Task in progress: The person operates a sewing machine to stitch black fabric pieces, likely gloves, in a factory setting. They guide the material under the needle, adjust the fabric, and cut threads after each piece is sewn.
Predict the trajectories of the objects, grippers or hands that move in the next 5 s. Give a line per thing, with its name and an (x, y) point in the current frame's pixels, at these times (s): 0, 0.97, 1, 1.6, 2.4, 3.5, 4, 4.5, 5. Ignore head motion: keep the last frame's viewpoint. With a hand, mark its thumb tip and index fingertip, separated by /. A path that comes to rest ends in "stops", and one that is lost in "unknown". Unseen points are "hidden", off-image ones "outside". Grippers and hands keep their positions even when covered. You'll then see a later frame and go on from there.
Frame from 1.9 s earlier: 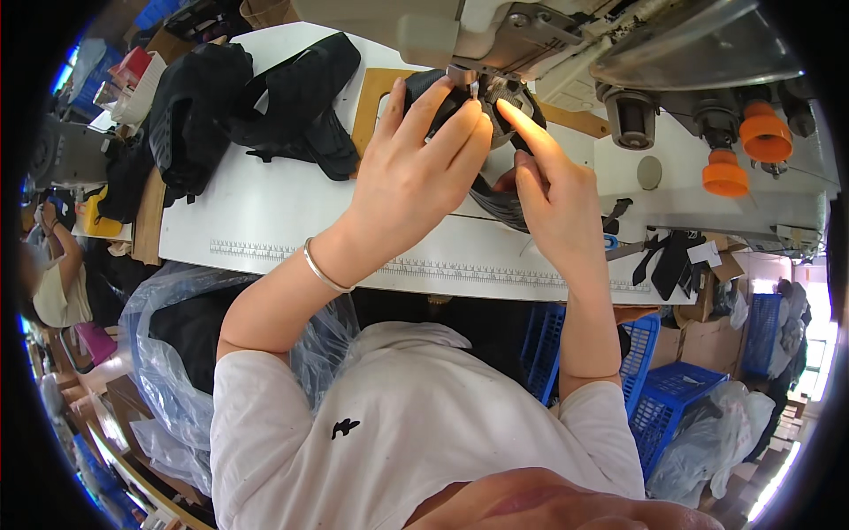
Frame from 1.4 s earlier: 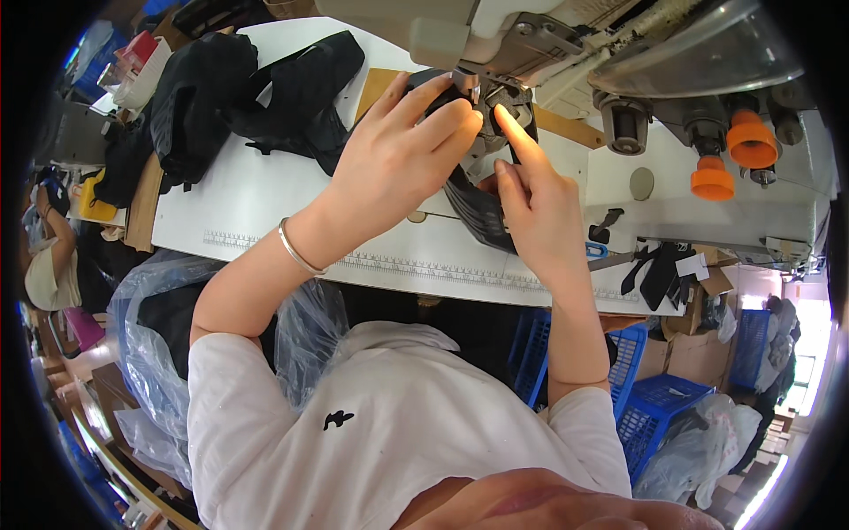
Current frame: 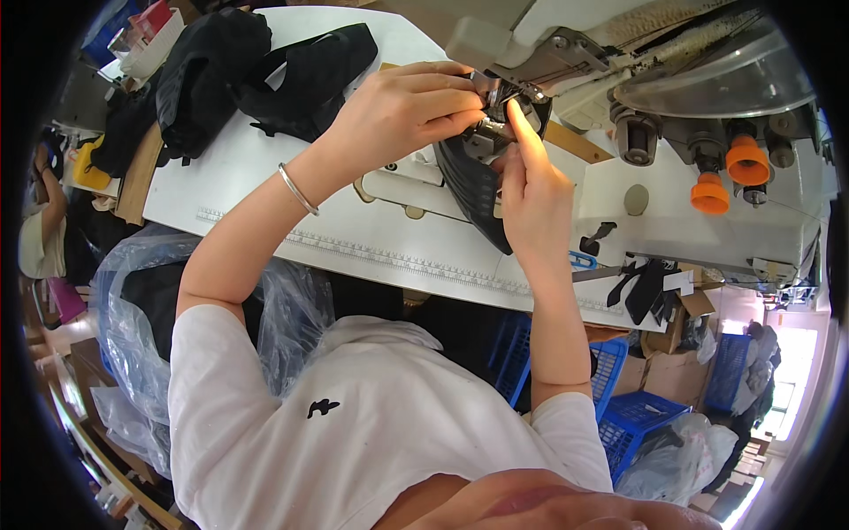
black fabric shoe upper: (467, 179) (467, 179) (467, 180) (443, 148) (443, 155) (467, 151) (474, 163) (476, 165) (484, 163)
left hand: (470, 115)/(468, 105) (464, 119)/(473, 103) (462, 119)/(473, 103) (426, 80)/(449, 63) (392, 91)/(465, 76) (441, 133)/(473, 106) stops
right hand: (508, 156)/(512, 102) (508, 157)/(509, 108) (509, 157)/(509, 108) (460, 159)/(472, 122) (437, 159)/(457, 120) (495, 156)/(500, 130) (502, 156)/(502, 128) (506, 156)/(503, 128) (513, 150)/(507, 122)

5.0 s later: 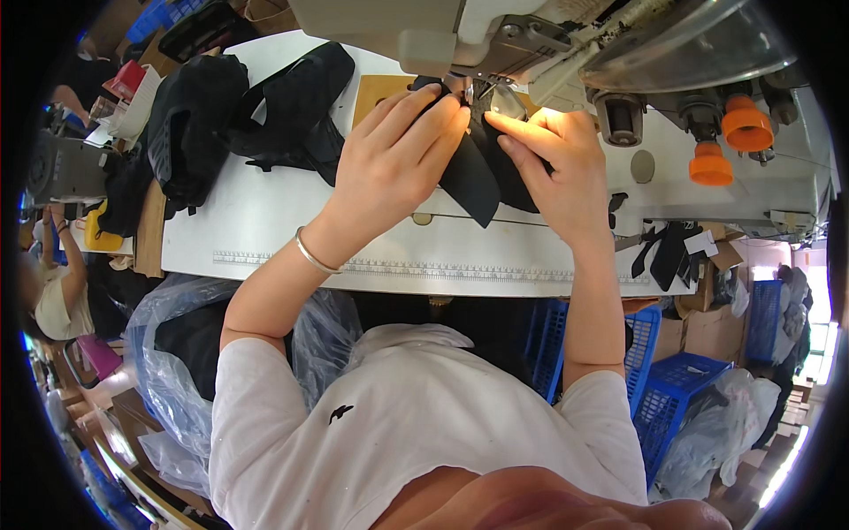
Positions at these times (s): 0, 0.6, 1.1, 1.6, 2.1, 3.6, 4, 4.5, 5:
black fabric shoe upper: (478, 162) (486, 156) (462, 140) (477, 137) (499, 141) (517, 134) (517, 138) (516, 132) (512, 132)
left hand: (433, 143)/(460, 109) (441, 137)/(464, 105) (414, 156)/(449, 111) (455, 178)/(468, 124) (495, 180)/(481, 127) (505, 162)/(491, 132) (507, 165)/(487, 135) (504, 159)/(489, 126) (500, 163)/(484, 128)
right hand: (505, 142)/(492, 115) (505, 129)/(494, 110) (510, 161)/(493, 125) (501, 150)/(497, 117) (525, 133)/(520, 110) (529, 135)/(533, 108) (537, 138)/(547, 107) (547, 131)/(553, 102) (546, 137)/(546, 123)

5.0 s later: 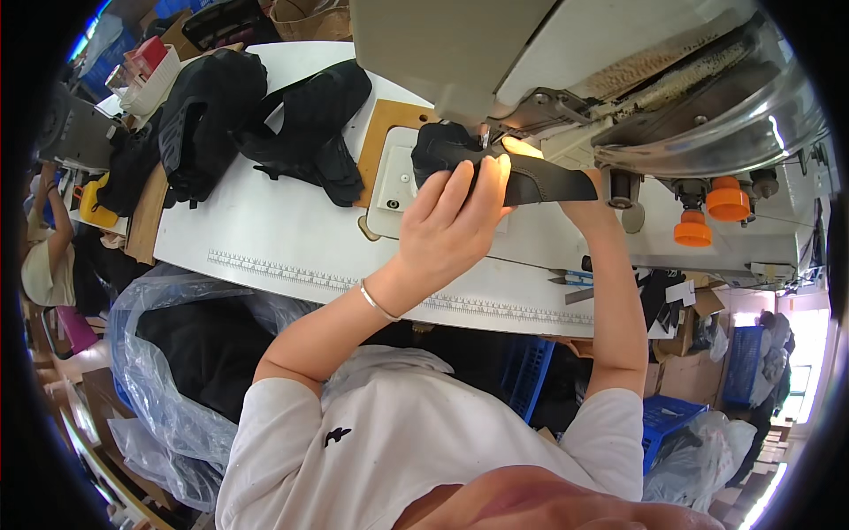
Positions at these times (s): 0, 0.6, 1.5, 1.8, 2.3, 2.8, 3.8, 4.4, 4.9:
black fabric shoe upper: (515, 175) (517, 181) (510, 191) (509, 193) (500, 193) (505, 197) (496, 210) (485, 212) (486, 215)
left hand: (501, 205)/(491, 171) (476, 188)/(489, 166) (472, 191)/(481, 163) (466, 190)/(488, 162) (466, 189)/(479, 163) (467, 184)/(484, 163) (453, 186)/(475, 164) (450, 172)/(469, 161) (454, 171)/(472, 155)
right hand: (544, 182)/(547, 168) (546, 187)/(552, 170) (530, 204)/(520, 160) (531, 214)/(513, 165) (527, 190)/(513, 155) (526, 201)/(527, 188) (509, 238)/(507, 218) (487, 264)/(494, 231) (493, 253)/(497, 226)

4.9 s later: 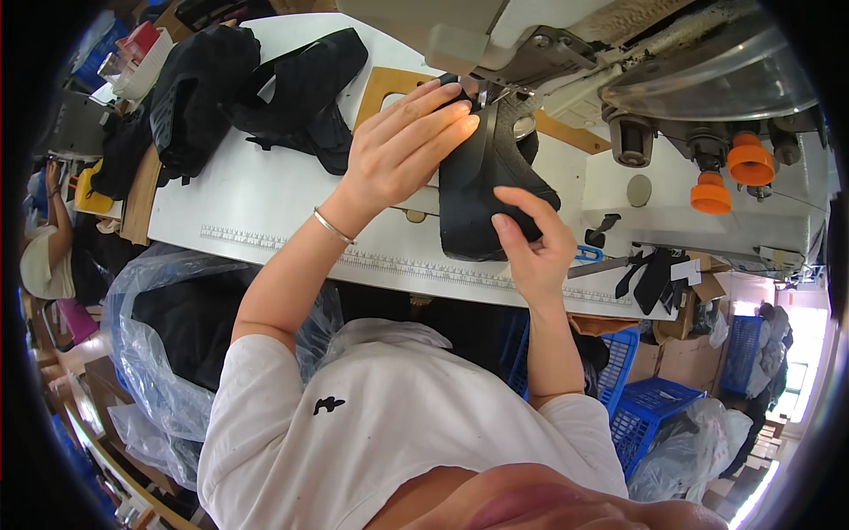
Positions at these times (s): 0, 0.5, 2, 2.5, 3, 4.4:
black fabric shoe upper: (484, 179) (484, 183) (494, 188) (489, 151) (498, 136) (513, 138)
left hand: (450, 133)/(469, 116) (445, 132)/(465, 124) (433, 117)/(459, 98) (431, 112)/(459, 97) (436, 112)/(460, 102) (436, 114)/(443, 98)
right hand: (492, 220)/(496, 191) (497, 209)/(496, 190) (518, 148)/(523, 125) (467, 196)/(485, 134) (502, 198)/(492, 134) (556, 133)/(521, 98)

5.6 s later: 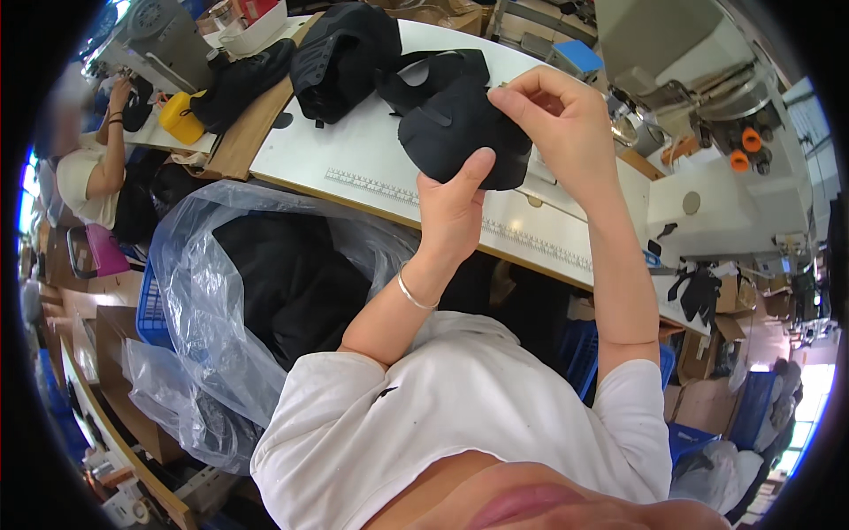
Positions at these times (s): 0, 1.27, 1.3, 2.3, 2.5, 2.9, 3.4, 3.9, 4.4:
black fabric shoe upper: (462, 130) (571, 183) (571, 183) (507, 120) (514, 125) (475, 99) (399, 5) hidden hidden
stack of black shoe uppers: (411, 77) (411, 77) (411, 77) (444, 101) (436, 98) (449, 92) (434, 18) (321, 40) (261, 63)
left hand: (488, 153)/(472, 116) (361, 84)/(365, 71) (366, 90)/(367, 71) (427, 67)/(414, 60) (408, 45)/(390, 39) (433, 106)/(418, 77) outside (263, 26)/(251, 25) (247, 59)/(241, 49)
right hand: (490, 100)/(503, 104) (666, 476)/(638, 474) (668, 478)/(639, 474) (655, 484)/(642, 453) (664, 486)/(651, 460) (656, 493)/(643, 468) (545, 507)/(523, 464) (496, 506)/(475, 462) (617, 405)/(583, 396)

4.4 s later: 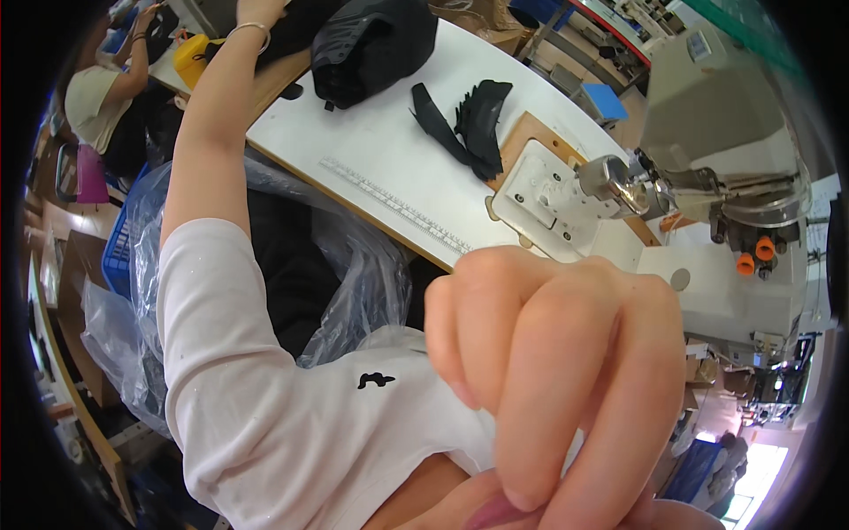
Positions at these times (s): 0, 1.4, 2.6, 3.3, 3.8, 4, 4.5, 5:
stack of black fabric strips: (471, 130) (442, 114) (443, 130) (452, 126) stops
black fabric shoe upper: hidden hidden (631, 390) (607, 265) (610, 226) (606, 216) (618, 215) (619, 218)
single black fabric strip: hidden hidden hidden hidden hidden (527, 113) (587, 167) (589, 169)
left hand: (281, 16)/(279, 4) (415, 116)/(447, 92) (439, 174)/(457, 154) (465, 137)/(466, 119) (468, 132)/(480, 109) (509, 133)/(542, 111) (572, 192)/(612, 191) (576, 195)/(614, 191)
right hand: outside/(538, 525) (566, 440)/(578, 427) (636, 401)/(654, 387) (638, 275)/(640, 248) (626, 242)/(624, 220) (613, 237)/(615, 216) stops

